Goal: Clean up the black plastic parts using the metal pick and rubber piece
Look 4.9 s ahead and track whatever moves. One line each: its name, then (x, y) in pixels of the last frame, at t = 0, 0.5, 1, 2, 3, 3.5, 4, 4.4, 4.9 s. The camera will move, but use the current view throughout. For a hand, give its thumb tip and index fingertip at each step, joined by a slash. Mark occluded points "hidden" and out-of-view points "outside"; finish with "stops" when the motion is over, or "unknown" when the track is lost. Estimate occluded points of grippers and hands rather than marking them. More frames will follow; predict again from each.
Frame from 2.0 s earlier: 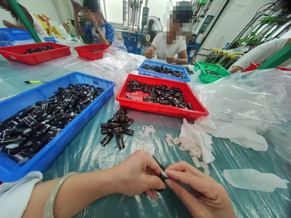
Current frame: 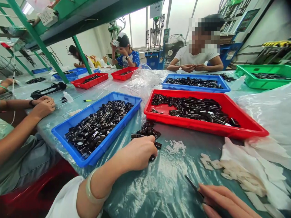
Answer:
metal tweezers: (222, 217) (223, 214) outside (248, 212) outside outside outside outside (271, 201)
black plastic part: (152, 157) (186, 182) (193, 192) (199, 201) outside outside (204, 214) (205, 212) (202, 211)
left hand: (146, 154)/(154, 162) (194, 177)/(198, 183) (197, 182)/(204, 193) (208, 206)/(210, 209) outside outside (213, 217)/outside (214, 215)/outside (213, 204)/outside

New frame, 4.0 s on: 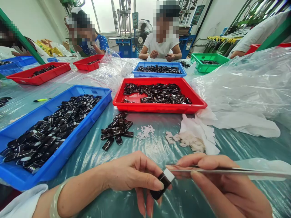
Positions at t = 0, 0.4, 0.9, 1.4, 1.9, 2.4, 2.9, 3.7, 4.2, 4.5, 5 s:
metal tweezers: (227, 172) (221, 164) (203, 156) (189, 159) (188, 159) (187, 160) (182, 167) (176, 174) stops
black plastic part: (161, 185) (162, 183) (161, 183) (162, 185) (162, 186) (162, 186) (167, 186) (168, 186) (166, 185) (165, 183) (164, 181)
small white oval insert: (169, 175) hidden hidden hidden hidden hidden (169, 177) (178, 181) (171, 185) (170, 183) (169, 180)
left hand: (166, 186)/(171, 191) (166, 184)/(174, 188) (167, 174)/(174, 189) (169, 175)/(173, 190) (168, 177)/(172, 192) (168, 176)/(171, 192) (173, 198)/(179, 192) (173, 197)/(185, 189) (171, 194)/(181, 193) (171, 194)/(179, 196) (169, 191)/(167, 202)
right hand: (194, 171)/(199, 169) (189, 169)/(186, 164) (189, 159)/(189, 152) (178, 161)/(178, 158) (175, 162)/(175, 161) (174, 164)/(175, 162) (177, 168)/(183, 180) (184, 183)/(177, 180) unknown

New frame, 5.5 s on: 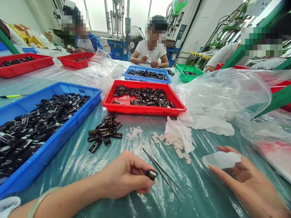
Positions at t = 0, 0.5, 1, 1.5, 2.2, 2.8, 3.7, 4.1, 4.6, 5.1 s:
translucent squeeze bottle: (221, 160) (174, 160) (171, 165) (170, 165) (172, 168) (173, 169) (170, 168) (171, 169) (184, 157) hidden
black plastic part: (151, 175) (151, 180) (152, 183) (153, 183) (153, 184) (153, 185) (154, 188) (154, 187) (151, 188) (153, 192)
small white oval insert: (153, 173) hidden hidden hidden hidden hidden hidden hidden (153, 189) (156, 192)
left hand: (157, 184)/(158, 184) (156, 193)/(159, 189) (156, 196)/(157, 195) (156, 197)/(157, 198) (155, 196)/(160, 197) (157, 197)/(159, 200) (157, 200)/(159, 203) (157, 200)/(160, 202) (156, 208)/(162, 191) (157, 207)/(161, 195)
right hand: (213, 160)/(220, 148) (180, 156)/(166, 146) (178, 159)/(161, 153) (177, 159)/(159, 154) (180, 163)/(162, 158) (179, 172)/(163, 162) (177, 167)/(160, 160) (176, 162)/(162, 160) (179, 157)/(175, 145) unknown

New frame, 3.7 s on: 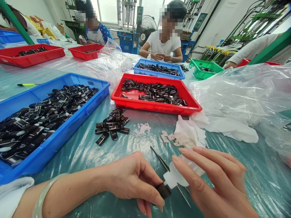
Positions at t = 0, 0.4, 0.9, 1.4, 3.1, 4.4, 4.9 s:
translucent squeeze bottle: (184, 171) (184, 173) (200, 161) hidden (195, 190) (203, 190) (225, 184)
black plastic part: (163, 191) (163, 190) (160, 190) (162, 194) (162, 203) (161, 203) (159, 198)
small white oval insert: hidden hidden (162, 191) (166, 195) (165, 205) (163, 205) (161, 199)
left hand: (167, 205)/(168, 207) (167, 204)/(169, 206) (166, 213)/(172, 194) (167, 212)/(170, 199) outside/(171, 207) outside/(171, 210) (163, 215)/(170, 203)
right hand: (191, 172)/(172, 161) (190, 166)/(174, 162) (193, 160)/(189, 146) unknown

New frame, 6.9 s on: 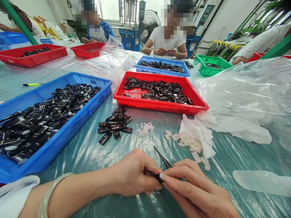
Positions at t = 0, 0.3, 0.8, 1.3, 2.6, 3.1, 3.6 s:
left hand: (162, 189)/(171, 190) (162, 189)/(170, 191) (162, 188)/(169, 191) (164, 191)/(161, 192) (158, 189)/(167, 193) (159, 189)/(163, 198) (163, 186)/(165, 190)
right hand: (173, 187)/(159, 182) (171, 186)/(159, 182) (173, 186)/(163, 187) (154, 135)/(154, 137) unknown

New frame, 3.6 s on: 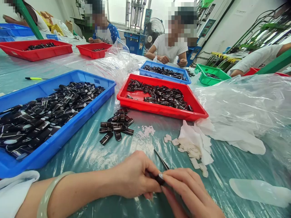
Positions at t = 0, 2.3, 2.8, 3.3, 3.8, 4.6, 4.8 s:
metal tweezers: (166, 167) (166, 167) (166, 167) (174, 173) (186, 182) stops
black plastic part: hidden hidden hidden (151, 157) (165, 185) (164, 189) (164, 189)
left hand: (163, 190)/(165, 194) (62, 110)/(61, 111) (115, 130)/(118, 134) (146, 154)/(151, 155) (176, 175)/(165, 168) (178, 177)/(168, 175) (179, 178)/(168, 174)

